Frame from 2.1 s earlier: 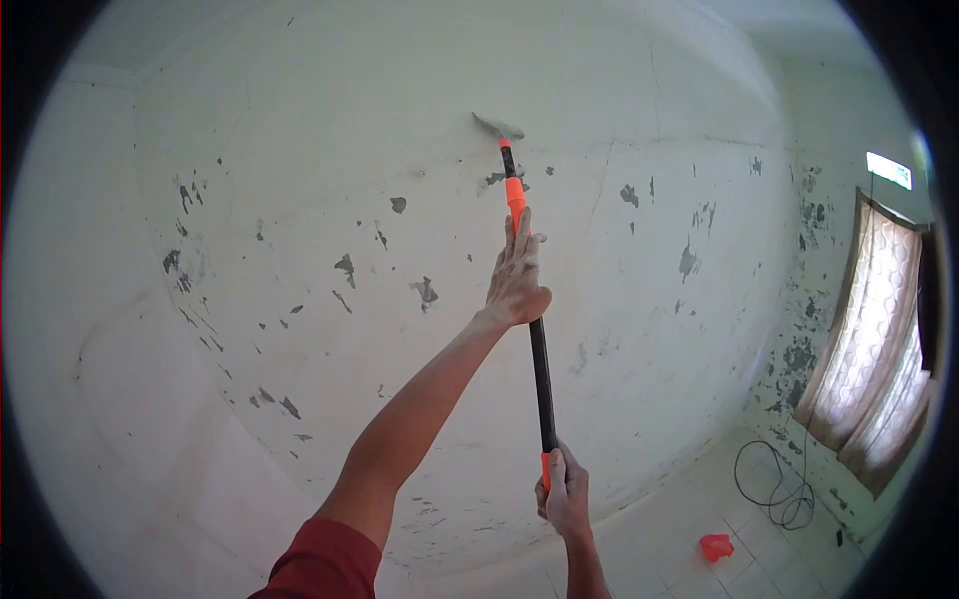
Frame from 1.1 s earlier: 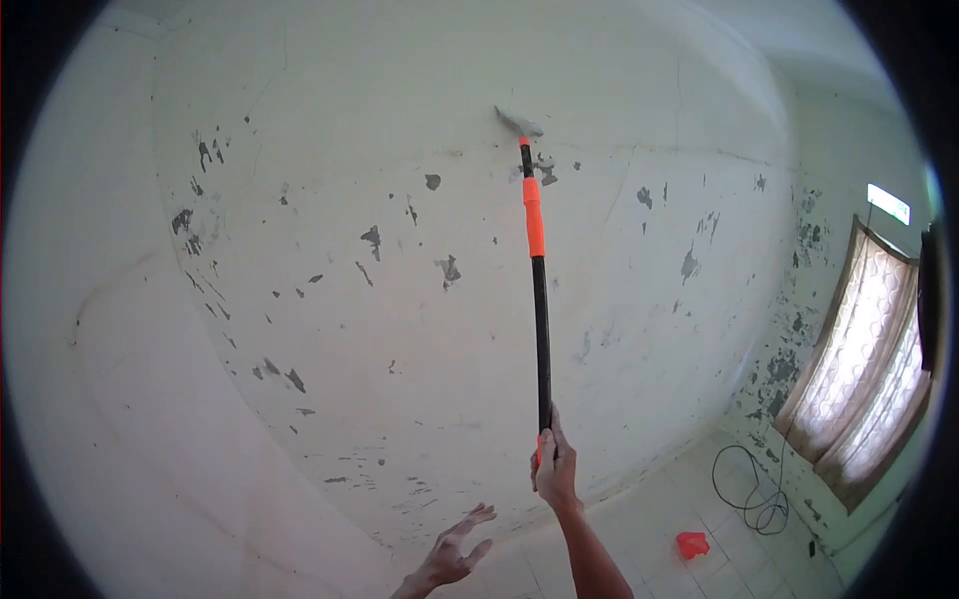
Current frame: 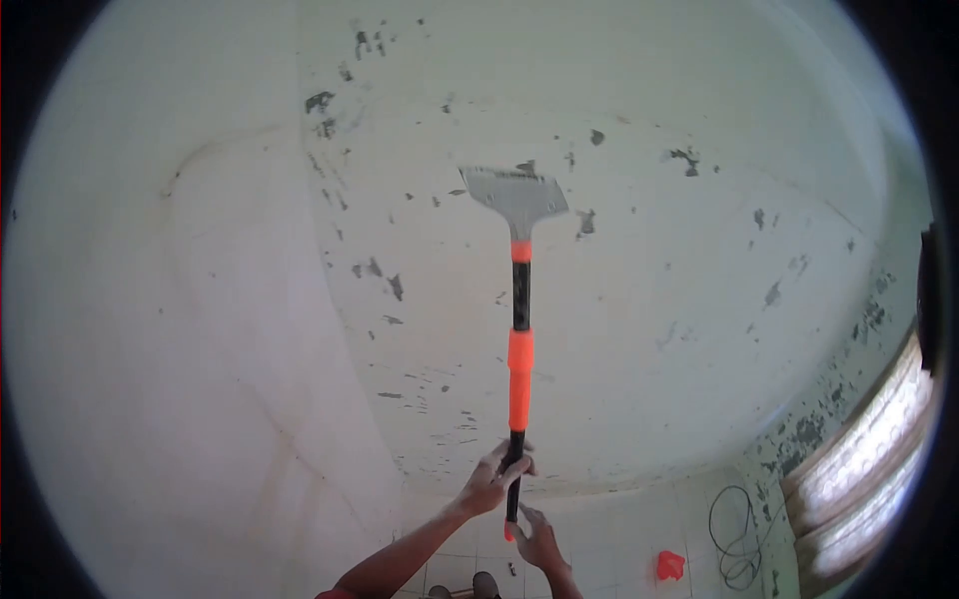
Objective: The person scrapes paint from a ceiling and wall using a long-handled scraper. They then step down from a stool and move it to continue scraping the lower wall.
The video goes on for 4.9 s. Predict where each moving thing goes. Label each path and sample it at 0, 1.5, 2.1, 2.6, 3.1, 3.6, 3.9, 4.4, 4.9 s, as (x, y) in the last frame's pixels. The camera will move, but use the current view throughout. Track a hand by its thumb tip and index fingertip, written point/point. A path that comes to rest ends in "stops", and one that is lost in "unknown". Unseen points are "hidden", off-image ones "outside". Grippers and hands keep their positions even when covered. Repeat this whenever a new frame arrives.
long-handled orange and black scraper: (518, 404) (427, 477) (428, 477) (412, 487) (402, 437) (373, 158) (317, 10) (301, 17) (305, 32)
left hand: (525, 459)/(529, 450) (430, 533)/(433, 521) (430, 533)/(434, 518) (417, 536)/(421, 514) (397, 504)/(406, 489) (249, 390)/(229, 351) (181, 245)/(171, 197) stops
right hand: (509, 526)/(518, 503) (409, 508)/(405, 490) (410, 505)/(409, 488) (391, 513)/(394, 489) (392, 545)/(382, 526) (389, 374)/(407, 329) (333, 147)/(356, 109) (312, 104)/(334, 78) (329, 131)/(346, 98)

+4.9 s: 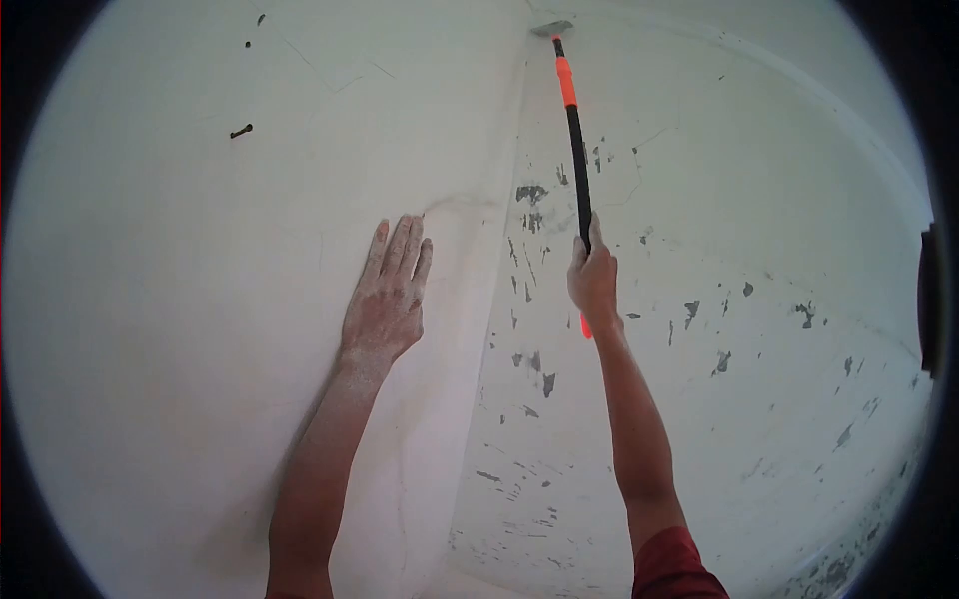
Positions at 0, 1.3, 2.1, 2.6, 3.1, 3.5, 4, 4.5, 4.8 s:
long-handled orange and black scraper: (575, 138) (562, 268) (550, 328) (551, 349) (572, 388) (663, 319) (678, 235) (649, 140) (630, 130)
left hand: (416, 289)/(426, 240) (419, 295)/(428, 245) (422, 297)/(429, 249) stops
right hand: (581, 240)/(597, 215) (560, 400)/(583, 370) (542, 460)/(562, 433) (559, 483)/(577, 457) (565, 522)/(584, 499) (638, 472)/(655, 446) (670, 359)/(685, 330) (655, 226)/(668, 205) (628, 215)/(646, 196)

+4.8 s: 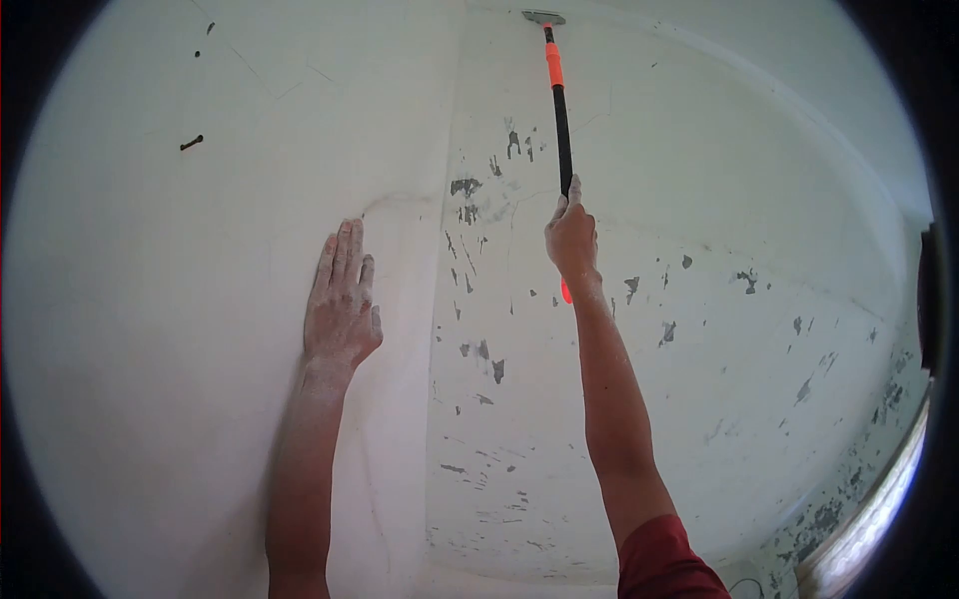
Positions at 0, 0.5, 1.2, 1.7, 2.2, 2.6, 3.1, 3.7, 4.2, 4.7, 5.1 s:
long-handled orange and black scraper: (562, 120) (538, 116) (509, 114) (504, 109) (525, 114) (555, 116) (555, 122) (530, 112) (505, 108) (588, 125) (587, 121)
right hand: (562, 201)/(579, 181) (535, 199)/(556, 176) (501, 191)/(524, 171) (496, 191)/(519, 168) (518, 198)/(539, 178) (553, 198)/(573, 178) (552, 207)/(570, 188) (525, 193)/(547, 172) (493, 184)/(515, 166) (590, 207)/(606, 189) (588, 196)/(603, 180)

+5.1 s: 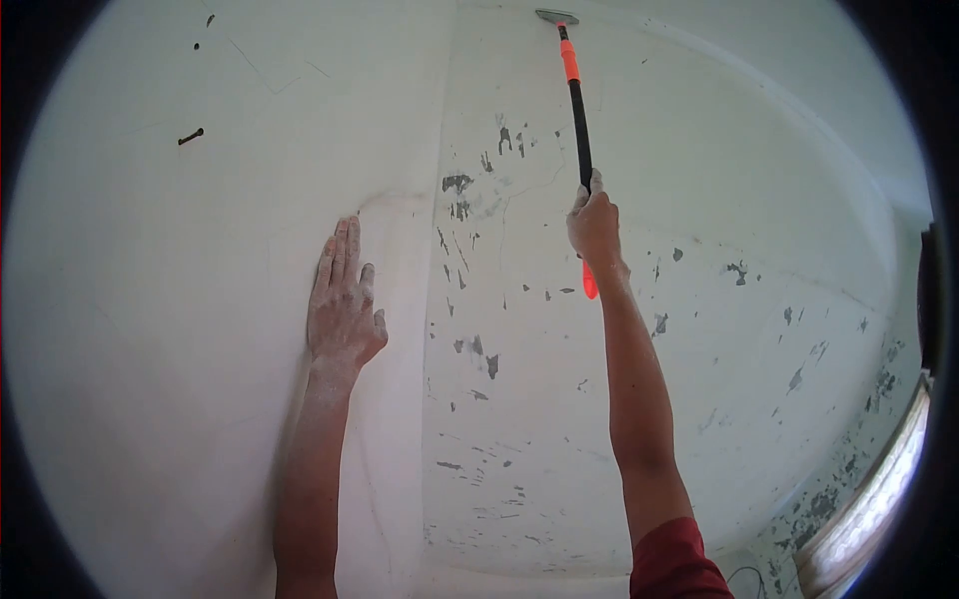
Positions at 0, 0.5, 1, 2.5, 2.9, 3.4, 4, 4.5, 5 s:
long-handled orange and black scraper: (580, 117) (576, 115) (562, 114) (689, 133) (687, 131) (668, 134) (709, 146) (720, 153) (718, 161)
right hand: (582, 190)/(596, 175) (575, 190)/(589, 175) (567, 190)/(580, 173) (712, 203)/(712, 196) (711, 201)/(709, 196) (683, 209)/(685, 202) (732, 219)/(730, 214) (739, 225)/(739, 222) (732, 237)/(729, 232)

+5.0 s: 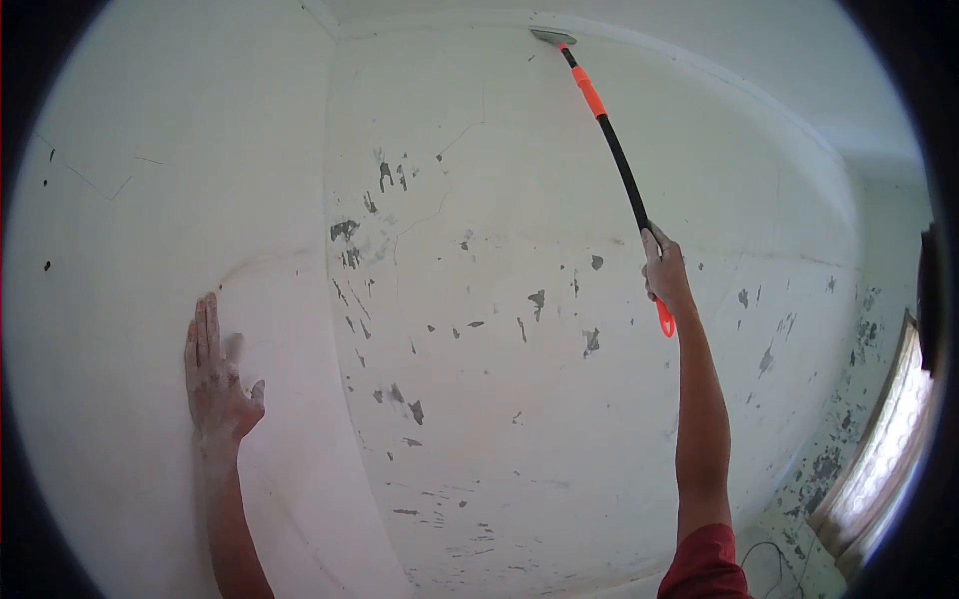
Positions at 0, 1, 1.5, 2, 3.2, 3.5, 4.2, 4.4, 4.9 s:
long-handled orange and black scraper: (616, 147) (612, 140) (573, 138) (593, 141) (667, 154) (683, 167) (696, 161) (683, 165) (627, 145)
right hand: (646, 231)/(645, 226) (640, 219)/(641, 216) (606, 222)/(608, 217) (621, 225)/(618, 228) (694, 230)/(691, 231) (701, 244)/(698, 246) (719, 236)/(705, 243) (707, 241)/(700, 245) (657, 223)/(644, 240)

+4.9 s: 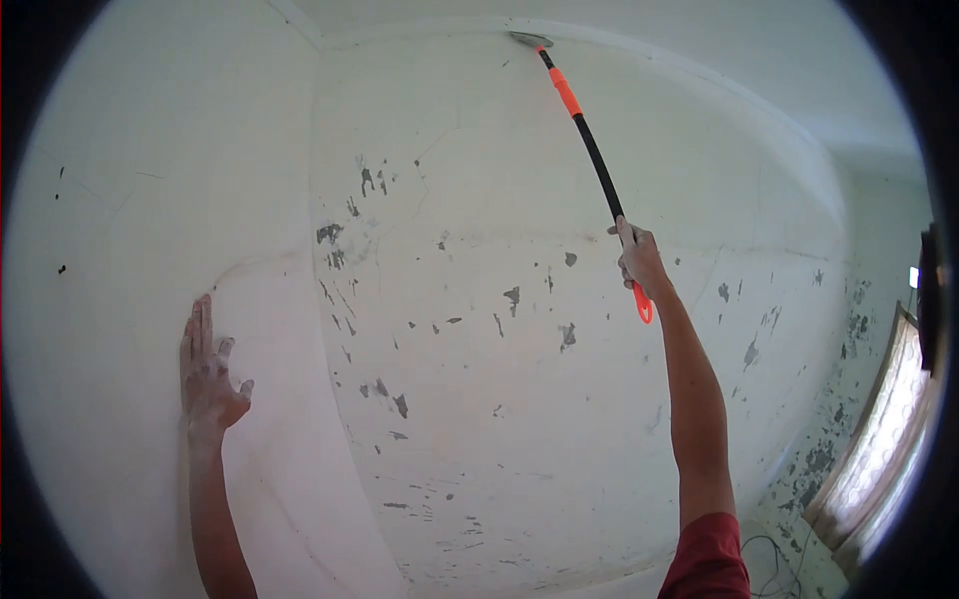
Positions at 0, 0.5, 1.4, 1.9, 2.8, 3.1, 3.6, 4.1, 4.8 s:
long-handled orange and black scraper: (590, 145) (572, 246) (455, 556) outside outside outside outside outside outside
left hand: (245, 379)/(231, 345) (261, 397)/(239, 351) (460, 555)/(458, 548) outside outside/(335, 585) outside/(332, 586) outside outside outside
right hand: (621, 220)/(610, 237) (588, 357)/(590, 370) outside (449, 589)/(450, 581) (479, 595)/(481, 590) outside outside outside outside

